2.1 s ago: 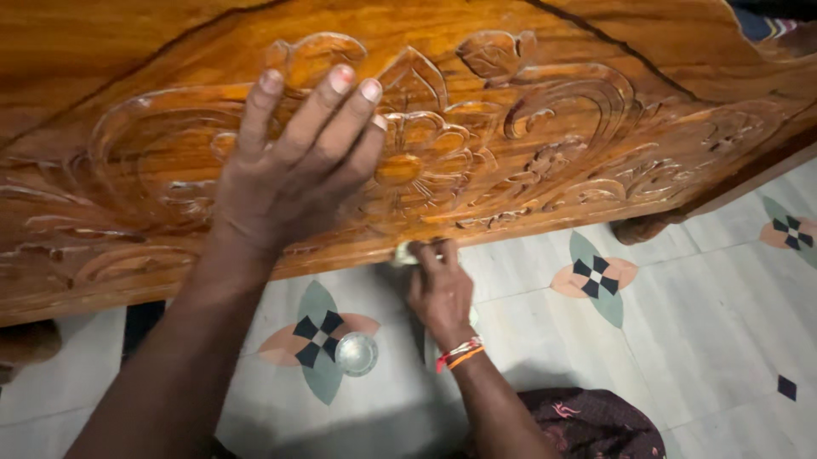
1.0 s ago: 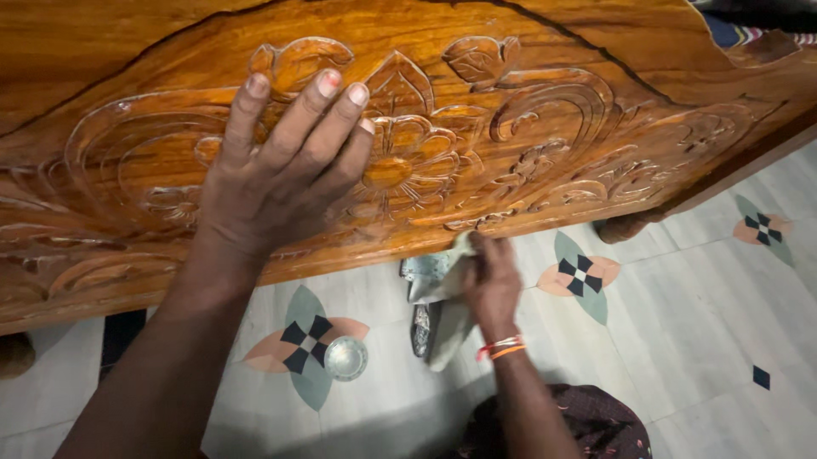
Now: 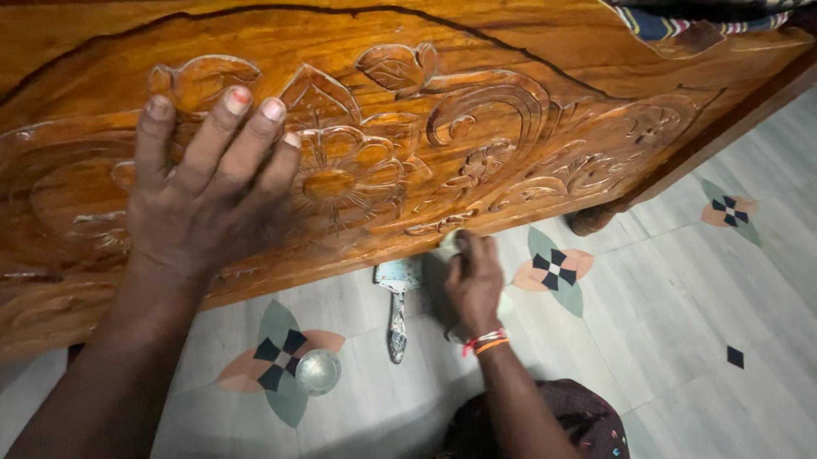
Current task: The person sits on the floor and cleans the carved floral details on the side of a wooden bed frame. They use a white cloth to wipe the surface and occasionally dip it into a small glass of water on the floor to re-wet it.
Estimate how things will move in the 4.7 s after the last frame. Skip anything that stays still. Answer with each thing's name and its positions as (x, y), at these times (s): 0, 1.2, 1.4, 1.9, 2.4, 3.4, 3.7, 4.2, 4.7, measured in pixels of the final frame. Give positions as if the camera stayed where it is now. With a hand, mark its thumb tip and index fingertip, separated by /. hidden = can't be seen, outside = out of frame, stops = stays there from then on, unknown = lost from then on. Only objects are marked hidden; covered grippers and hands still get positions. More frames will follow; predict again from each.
pale greenish-white cloth: (452, 247) (436, 241) (387, 252) (372, 262) (329, 273) (501, 308) (472, 339) (434, 264) (415, 271)
left hand: (282, 167)/(286, 145) (284, 158)/(282, 142) (286, 162)/(285, 139) (287, 168)/(291, 143) (290, 165)/(292, 144) (274, 166)/(277, 150) (269, 170)/(278, 152) (267, 179)/(273, 152) (280, 177)/(281, 148)
right hand: (457, 256)/(459, 233) (427, 260)/(431, 236) (385, 278)/(388, 245) (384, 285)/(371, 257) (346, 288)/(330, 268) (553, 289)/(535, 271) (508, 313)/(490, 304) (409, 274)/(425, 245) (398, 283)/(422, 248)

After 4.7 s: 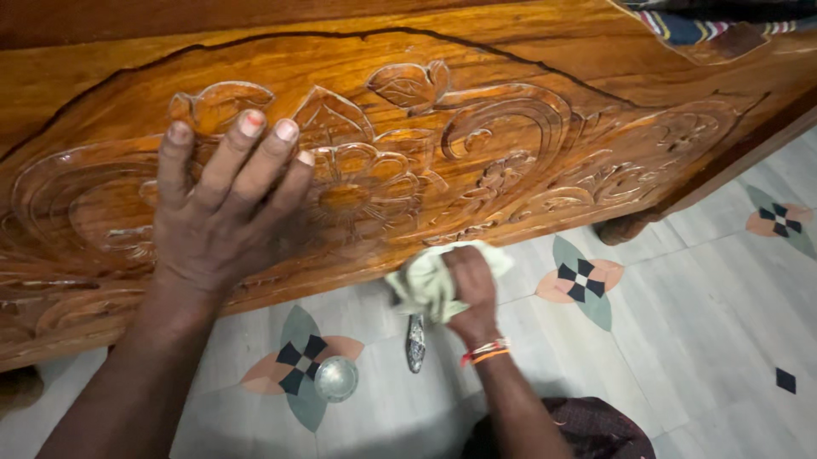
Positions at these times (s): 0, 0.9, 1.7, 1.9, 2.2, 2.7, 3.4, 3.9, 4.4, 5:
pale greenish-white cloth: (437, 278) (462, 271) (442, 273) (516, 246) (407, 271) (517, 250) (531, 287) (512, 329) (512, 347) (534, 322)
left hand: (305, 186)/(305, 159) (294, 183)/(298, 161) (297, 185)/(302, 157) (298, 187)/(302, 162) (300, 189)/(302, 159) (294, 181)/(301, 159) (500, 334)/(486, 309) (497, 309)/(491, 303) (466, 278)/(474, 288) (508, 298)/(515, 298)
right hand: (419, 290)/(444, 256) (449, 285)/(465, 252) (449, 283)/(449, 256) (492, 263)/(497, 247) (377, 300)/(379, 273) (501, 257)/(512, 240) (622, 306)/(595, 281) (541, 314)/(543, 287) (519, 354)/(514, 343) (563, 294)/(534, 295)

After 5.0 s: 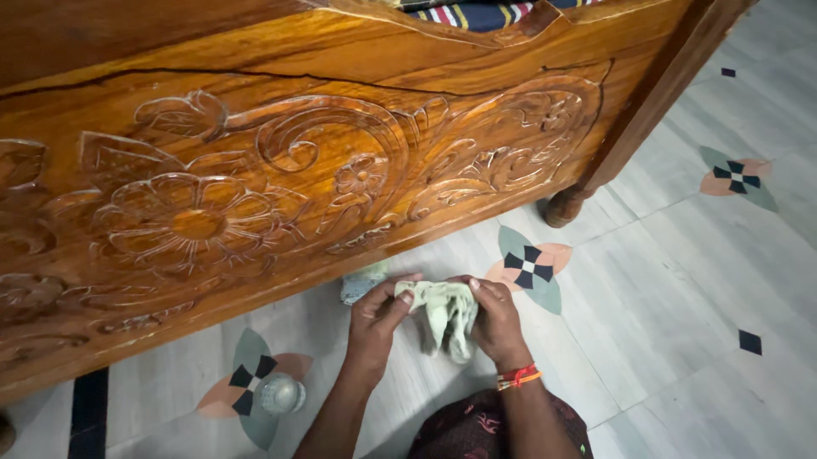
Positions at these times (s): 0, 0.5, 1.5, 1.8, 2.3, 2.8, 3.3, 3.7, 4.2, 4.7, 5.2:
pale greenish-white cloth: (443, 312) (437, 311) (442, 308) (464, 277) (489, 206) (445, 231) (473, 253) (421, 265) (424, 259) (457, 252) (427, 275)
left hand: (409, 293)/(419, 291) (406, 283)/(421, 271) (431, 313)/(423, 304) (359, 234)/(371, 207) (318, 216)/(352, 183) (331, 201)/(348, 179) (337, 204)/(349, 178) (331, 207)/(352, 180) (336, 204)/(342, 179) stops
right hand: (473, 281)/(448, 286) (459, 295)/(456, 307) (451, 288)/(441, 282) (490, 247)/(490, 237) (494, 212)/(493, 195) (460, 226)/(457, 212) (502, 216)/(499, 201) (439, 234)/(437, 220) (379, 275)/(362, 253) (403, 254)/(390, 240) (382, 266)/(377, 246)

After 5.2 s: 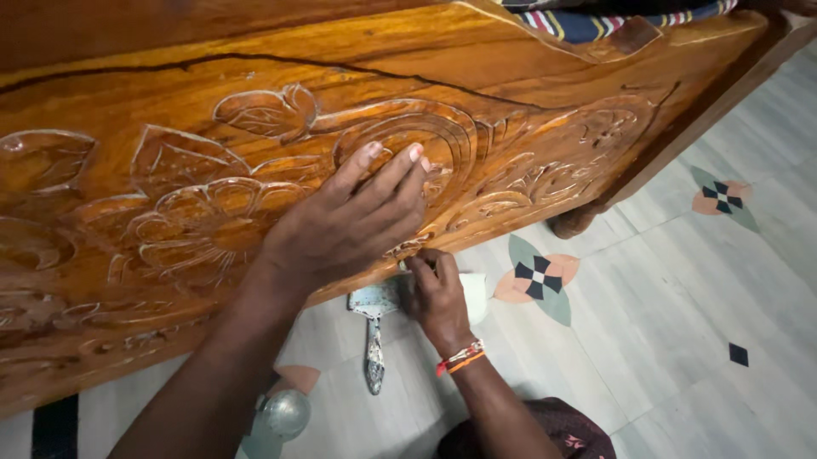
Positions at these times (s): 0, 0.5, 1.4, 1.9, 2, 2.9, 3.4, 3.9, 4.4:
pale greenish-white cloth: (467, 293) (509, 249) (462, 261) (489, 248) (480, 266) (526, 240) (398, 285) (512, 227) (458, 269)
right hand: (415, 281)/(413, 260) (510, 235)/(513, 230) (513, 224)/(512, 222) (515, 221)/(517, 219) (523, 218)/(525, 215) (577, 193)/(576, 192) (451, 246)/(453, 244) (561, 202)/(560, 202) (543, 210)/(540, 214)

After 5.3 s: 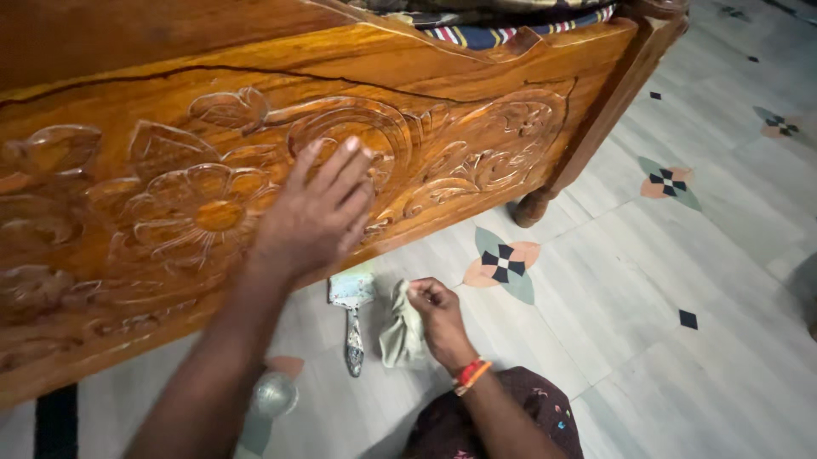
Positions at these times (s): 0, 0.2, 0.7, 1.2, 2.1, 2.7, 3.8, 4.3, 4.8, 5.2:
pale greenish-white cloth: (402, 329) (424, 333) (417, 335) (419, 251) (406, 249) (444, 347) (436, 292) (430, 337) (403, 364) (408, 391)
left hand: (366, 216)/(364, 184) (410, 301)/(399, 269) (399, 293)/(394, 298) (411, 220)/(423, 190) (371, 246)/(390, 202) (409, 331)/(421, 287) (336, 233)/(347, 216) (286, 399)/(257, 374) (287, 401)/(242, 380) (285, 436)/(241, 407)
right hand: (410, 293)/(408, 289) (430, 301)/(428, 297) (438, 294)/(431, 289) (440, 293)/(432, 291) (438, 299)/(430, 298) (417, 315)/(413, 310) (447, 289)/(441, 279) (439, 299)/(444, 311) (428, 334)/(423, 321) (444, 353)/(427, 345)

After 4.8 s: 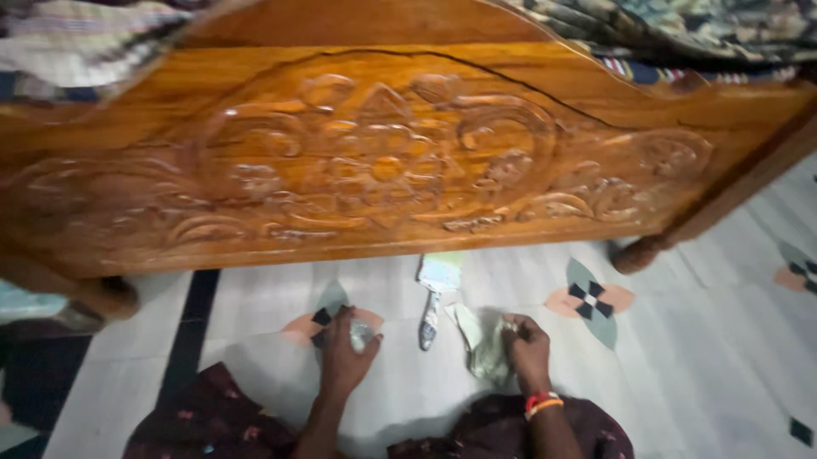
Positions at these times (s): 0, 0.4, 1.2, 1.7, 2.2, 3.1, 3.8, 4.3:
pale greenish-white cloth: (485, 342) (486, 361) outside (626, 396) (574, 380) (566, 346) stops
small clear glass: (360, 335) (358, 355) (517, 420) (548, 352) (544, 321) (507, 294) stops
left hand: (378, 339)/(351, 309) (374, 362)/(350, 326) (516, 411)/(495, 353) (534, 371)/(524, 325) (534, 347)/(517, 298) (459, 307)/(459, 287) (446, 246)/(446, 241) (447, 247)/(447, 242)
right hand: (507, 331)/(505, 319) (519, 351)/(505, 338) (649, 441)/(655, 393) (636, 386)/(637, 359) (589, 383)/(600, 359) (502, 326)/(515, 318) (517, 271)/(512, 247) (514, 250)/(499, 223)

